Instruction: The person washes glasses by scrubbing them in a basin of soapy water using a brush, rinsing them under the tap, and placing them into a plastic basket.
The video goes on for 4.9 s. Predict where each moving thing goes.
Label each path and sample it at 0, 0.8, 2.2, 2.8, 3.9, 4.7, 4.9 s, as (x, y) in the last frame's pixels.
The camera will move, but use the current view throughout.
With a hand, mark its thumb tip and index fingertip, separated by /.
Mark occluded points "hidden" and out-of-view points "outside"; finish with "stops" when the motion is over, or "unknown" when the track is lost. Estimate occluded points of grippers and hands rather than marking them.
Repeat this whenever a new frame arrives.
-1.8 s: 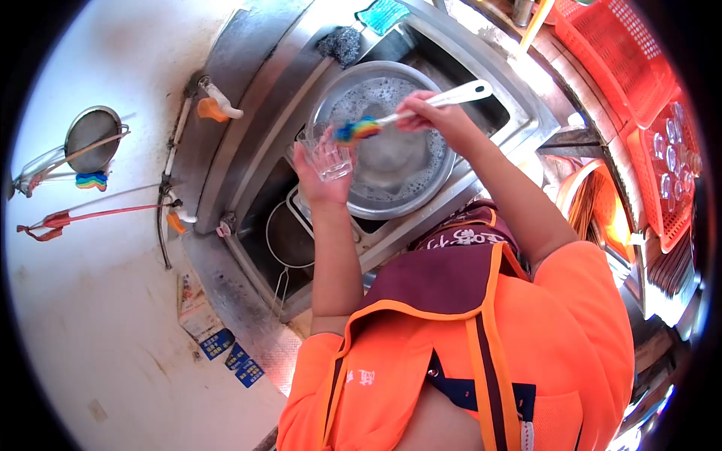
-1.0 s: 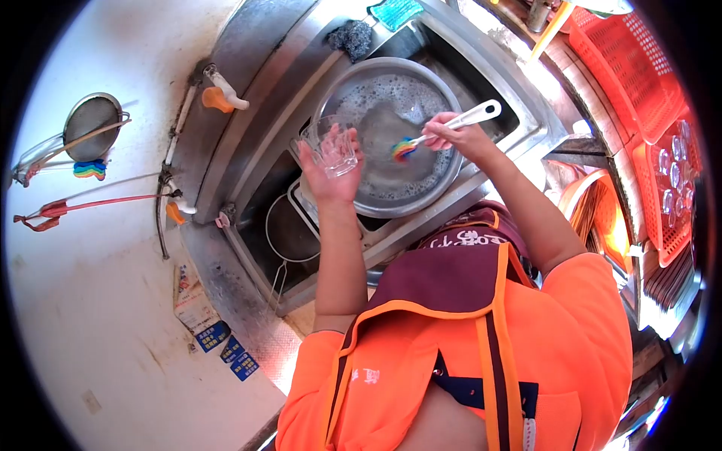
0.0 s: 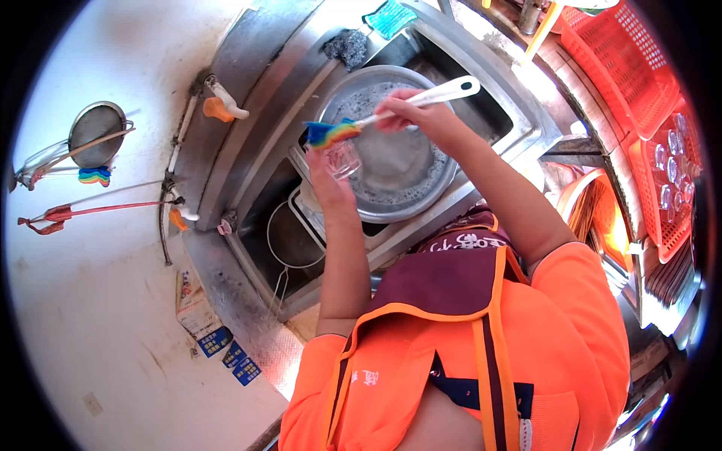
white-handled rainbow sponge brush: (391, 113) (425, 92) (427, 102) (415, 102) (401, 115) (388, 108) (438, 113)
small clear drinking glass: (338, 154) (341, 165) (351, 161) (344, 162) (342, 163) (337, 169) (335, 171)
left hand: (310, 145)/(322, 133) (308, 145)/(335, 135) (319, 150)/(347, 139) (311, 158)/(343, 142) (300, 157)/(337, 137) (307, 162)/(343, 142) (304, 166)/(343, 144)
right hand: (391, 99)/(381, 110) (429, 69)/(419, 88) (424, 91)/(417, 105) (416, 88)/(404, 102) (397, 106)/(387, 122) (391, 93)/(380, 110) (424, 105)/(417, 119)

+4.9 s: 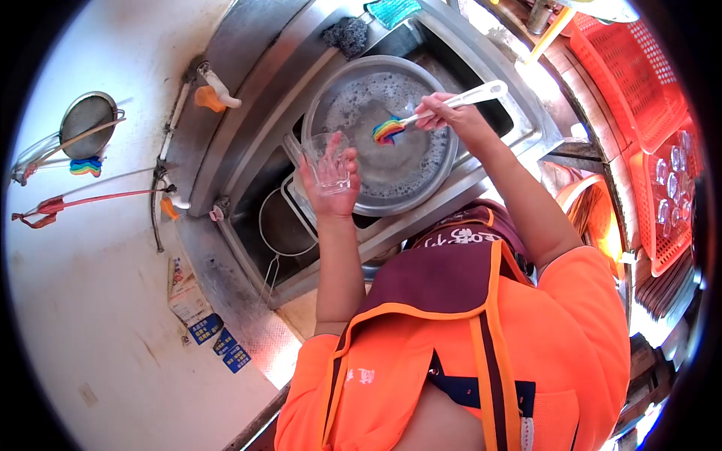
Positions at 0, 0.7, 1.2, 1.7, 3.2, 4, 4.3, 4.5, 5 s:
white-handled rainbow sponge brush: (438, 110) (402, 119) (401, 118) (434, 170) (382, 137) stops
small clear drinking glass: (328, 163) (338, 163) (336, 165) hidden (213, 199) (209, 198) (207, 215) (208, 199) (209, 212)
left hand: (297, 158)/(337, 136) (306, 154)/(340, 133) (297, 157)/(339, 134) (355, 173)/(321, 146) (201, 201)/(204, 189) (216, 202)/(202, 189) (197, 218)/(208, 199) (204, 202)/(204, 188) (201, 218)/(209, 198)
right hand: (423, 100)/(415, 114) (409, 106)/(395, 123) (406, 106)/(392, 120) (437, 181)/(423, 174) (165, 204)/(155, 206) stops

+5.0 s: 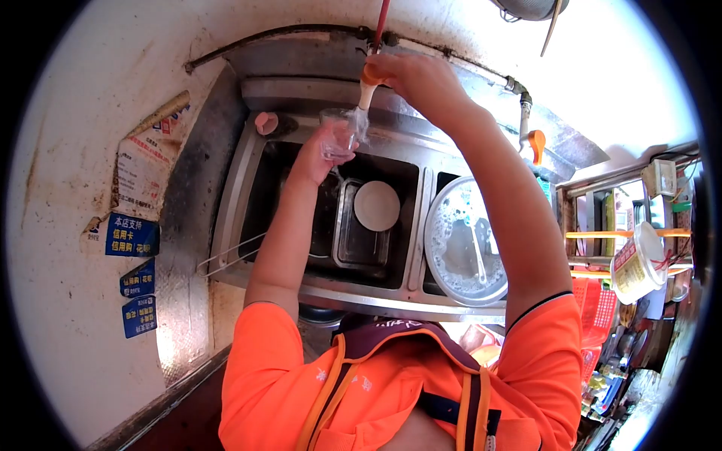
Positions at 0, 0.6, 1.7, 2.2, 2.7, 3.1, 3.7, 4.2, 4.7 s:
small clear drinking glass: (337, 133) (354, 136) (359, 133) (361, 132) (368, 131) (363, 141) (412, 164) (577, 350) (566, 383)
left hand: (332, 127)/(350, 122) (361, 163)/(354, 119) (369, 158)/(362, 118) (372, 158)/(365, 119) (379, 145)/(369, 112) (360, 119)/(368, 129) (387, 139)/(398, 145) (581, 340)/(579, 326) (557, 345)/(556, 339)
right hand: (388, 80)/(374, 63) (389, 79)/(375, 62) (393, 77)/(376, 68) (396, 83)/(383, 74) (373, 81)/(379, 82) (370, 77)/(370, 95) (425, 190)/(446, 158) (577, 359)/(581, 342) (573, 379)/(575, 373)

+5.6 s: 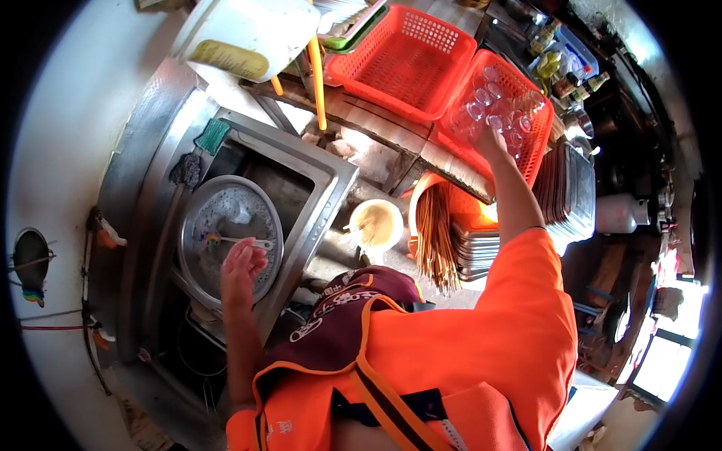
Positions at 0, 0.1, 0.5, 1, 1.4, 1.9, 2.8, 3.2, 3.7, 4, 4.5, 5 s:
white-handled rainbow sponge brush: (237, 240) (237, 240) (237, 240) (237, 240) (229, 258) (239, 229) (219, 217) (194, 227) (169, 217) (177, 215) (167, 235) (172, 219)
small clear drinking glass: hidden hidden hidden hidden hidden hidden (219, 243) (204, 257) (201, 252) (191, 261) stops
left hand: (247, 248)/(252, 240) (234, 258)/(238, 250) (229, 255)/(234, 247) (204, 248)/(198, 244) (237, 214)/(220, 214) (237, 266)/(222, 236) (236, 248)/(205, 236) (220, 259)/(188, 244) (218, 263)/(188, 241) (208, 263)/(176, 248) stops
right hand: (469, 135)/(479, 117) (468, 134)/(482, 122) (471, 130)/(472, 129) (257, 234)/(237, 226) (250, 267)/(245, 257) (242, 214)/(248, 210) (208, 222)/(216, 223) (186, 236)/(191, 233) (164, 240)/(167, 237) (162, 224)/(171, 221) (153, 253)/(162, 251) (158, 234)/(169, 230)

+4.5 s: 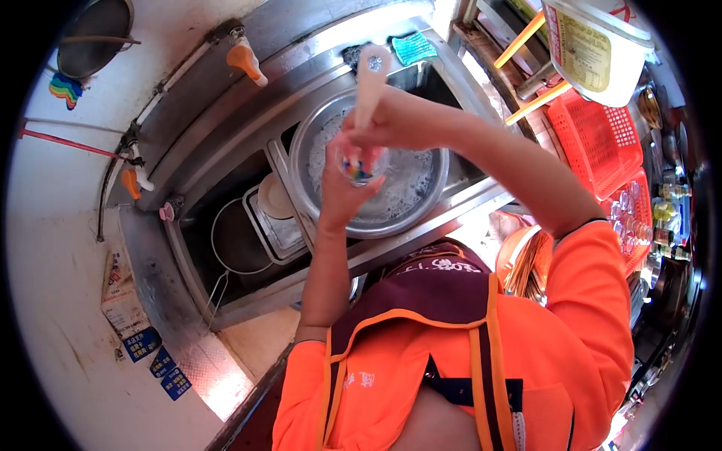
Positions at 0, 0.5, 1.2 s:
white-handled rainbow sponge brush: (364, 118) (379, 105) (391, 117)
left hand: (383, 175)/(344, 132) (374, 178)/(340, 133) (387, 188)/(360, 134)
right hand: (344, 128)/(349, 132) (361, 109)/(371, 114) (375, 134)/(389, 141)

